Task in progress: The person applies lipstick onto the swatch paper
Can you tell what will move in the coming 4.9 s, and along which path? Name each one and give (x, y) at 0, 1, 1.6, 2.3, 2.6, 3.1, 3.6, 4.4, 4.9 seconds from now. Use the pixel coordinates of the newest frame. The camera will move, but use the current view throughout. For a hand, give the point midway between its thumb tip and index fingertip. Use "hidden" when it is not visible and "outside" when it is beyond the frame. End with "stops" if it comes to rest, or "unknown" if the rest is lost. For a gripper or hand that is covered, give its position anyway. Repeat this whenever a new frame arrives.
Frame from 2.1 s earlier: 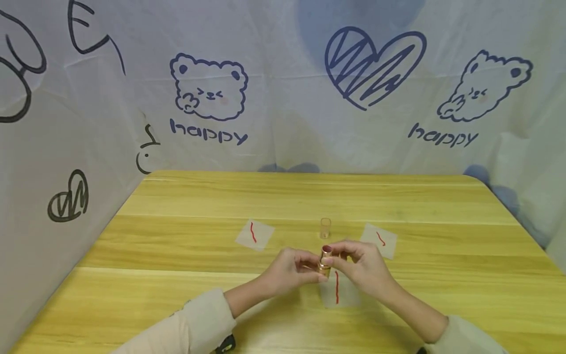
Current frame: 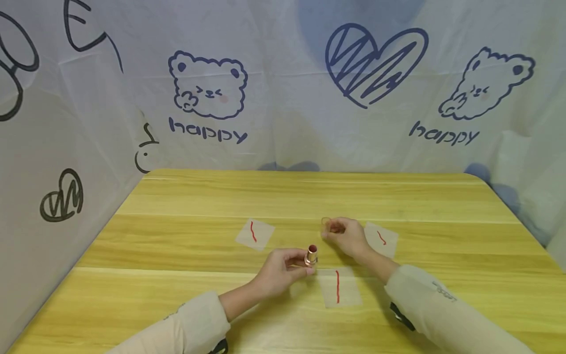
gold lipstick tube: (311, 259) (310, 255) (309, 254) (310, 253) (313, 254) (316, 251) (317, 248) (318, 235) (319, 221)
clear lipstick cap: (326, 227) (325, 215) (323, 228) (328, 238) (328, 236) (320, 242) (318, 243) (321, 230) (322, 215)
left hand: (312, 260) (310, 256) (309, 256) (308, 256) (310, 257) (314, 255) (315, 251) (315, 236) (318, 222)
right hand: (321, 228) (321, 219) (325, 230) (323, 230) (321, 228) (315, 233) (314, 232) (315, 219) (315, 206)

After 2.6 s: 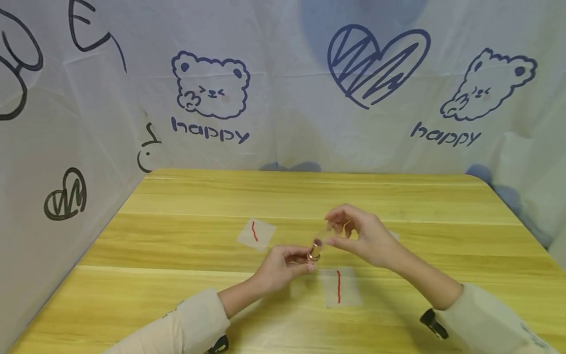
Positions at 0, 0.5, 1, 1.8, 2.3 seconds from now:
gold lipstick tube: (314, 253) (317, 251) (318, 247) (319, 234) (320, 221)
clear lipstick cap: (329, 235) (321, 242) (319, 242) (322, 229) (322, 215)
left hand: (311, 256) (315, 254) (316, 251) (316, 235) (319, 221)
right hand: (322, 228) (316, 232) (315, 232) (316, 218) (316, 206)

